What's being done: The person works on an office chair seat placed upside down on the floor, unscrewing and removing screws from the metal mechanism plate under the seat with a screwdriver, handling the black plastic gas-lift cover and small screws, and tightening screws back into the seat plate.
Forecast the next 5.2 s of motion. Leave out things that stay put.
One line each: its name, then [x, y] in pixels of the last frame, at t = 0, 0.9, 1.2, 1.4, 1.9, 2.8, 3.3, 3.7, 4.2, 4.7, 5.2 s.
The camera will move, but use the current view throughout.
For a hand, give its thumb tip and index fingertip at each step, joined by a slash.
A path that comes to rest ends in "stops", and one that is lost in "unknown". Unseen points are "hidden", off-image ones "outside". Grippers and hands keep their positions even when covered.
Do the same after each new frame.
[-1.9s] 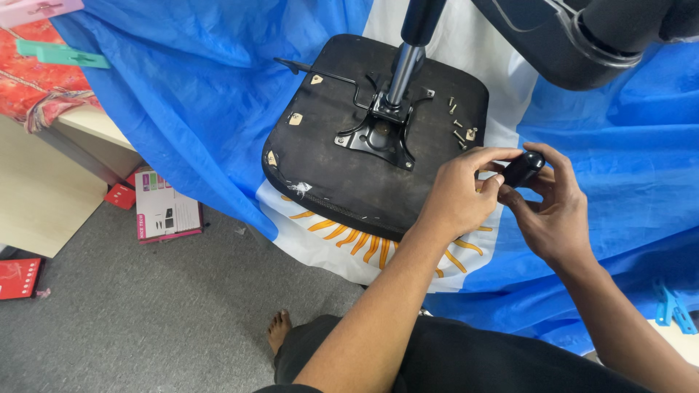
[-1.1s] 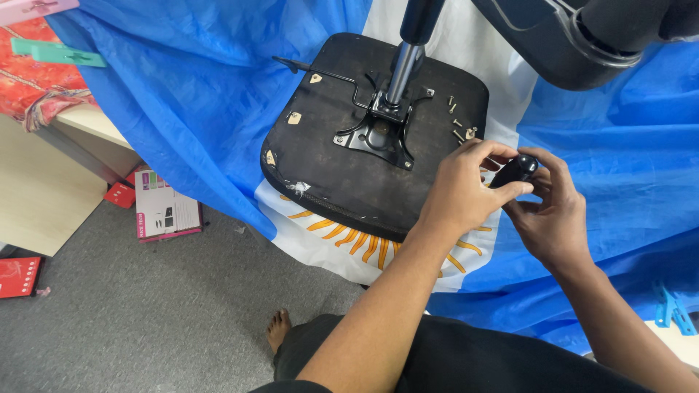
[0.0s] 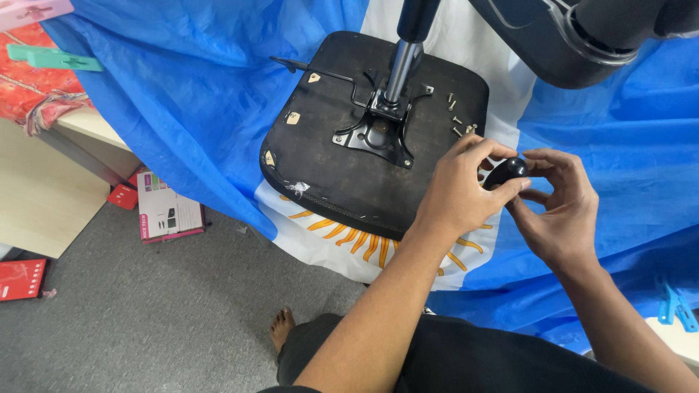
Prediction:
left hand: [522, 186]/[509, 159] [526, 186]/[514, 156] [526, 177]/[519, 145] [528, 186]/[516, 159] [526, 184]/[518, 158] [517, 183]/[515, 157] [514, 171]/[520, 146] [526, 179]/[514, 154] [519, 183]/[513, 160] [514, 179]/[511, 157] [511, 175]/[510, 150]
right hand: [506, 189]/[530, 154] [505, 189]/[533, 157] [508, 188]/[532, 155] [501, 191]/[527, 158] [498, 192]/[527, 157] [500, 195]/[522, 160] [510, 189]/[531, 157] [500, 192]/[520, 162] [501, 190]/[517, 166] stops

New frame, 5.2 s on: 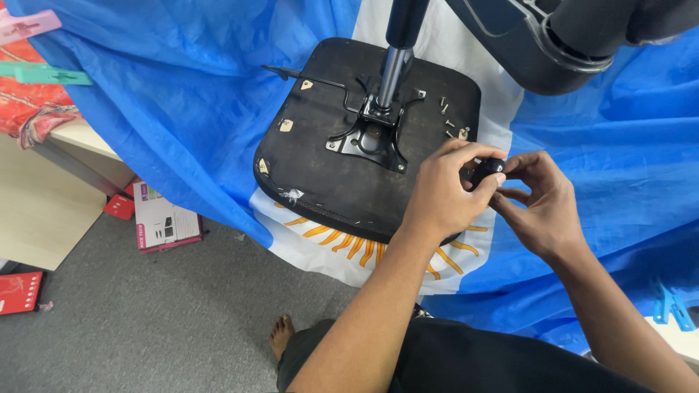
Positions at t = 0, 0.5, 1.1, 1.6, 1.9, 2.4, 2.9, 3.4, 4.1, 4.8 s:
right hand: [489, 193]/[506, 170] [490, 195]/[499, 170] [491, 192]/[504, 166] [489, 192]/[505, 166] [488, 193]/[503, 170] [485, 193]/[491, 165] stops

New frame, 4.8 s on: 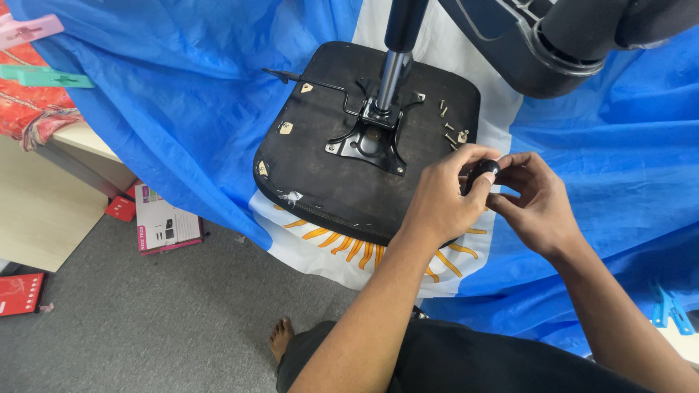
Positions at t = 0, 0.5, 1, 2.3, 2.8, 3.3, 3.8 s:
left hand: [491, 175]/[497, 153] [504, 186]/[502, 158] [502, 193]/[499, 163] [502, 188]/[495, 165] [503, 192]/[501, 167] [502, 183]/[506, 156] [501, 180]/[503, 153]

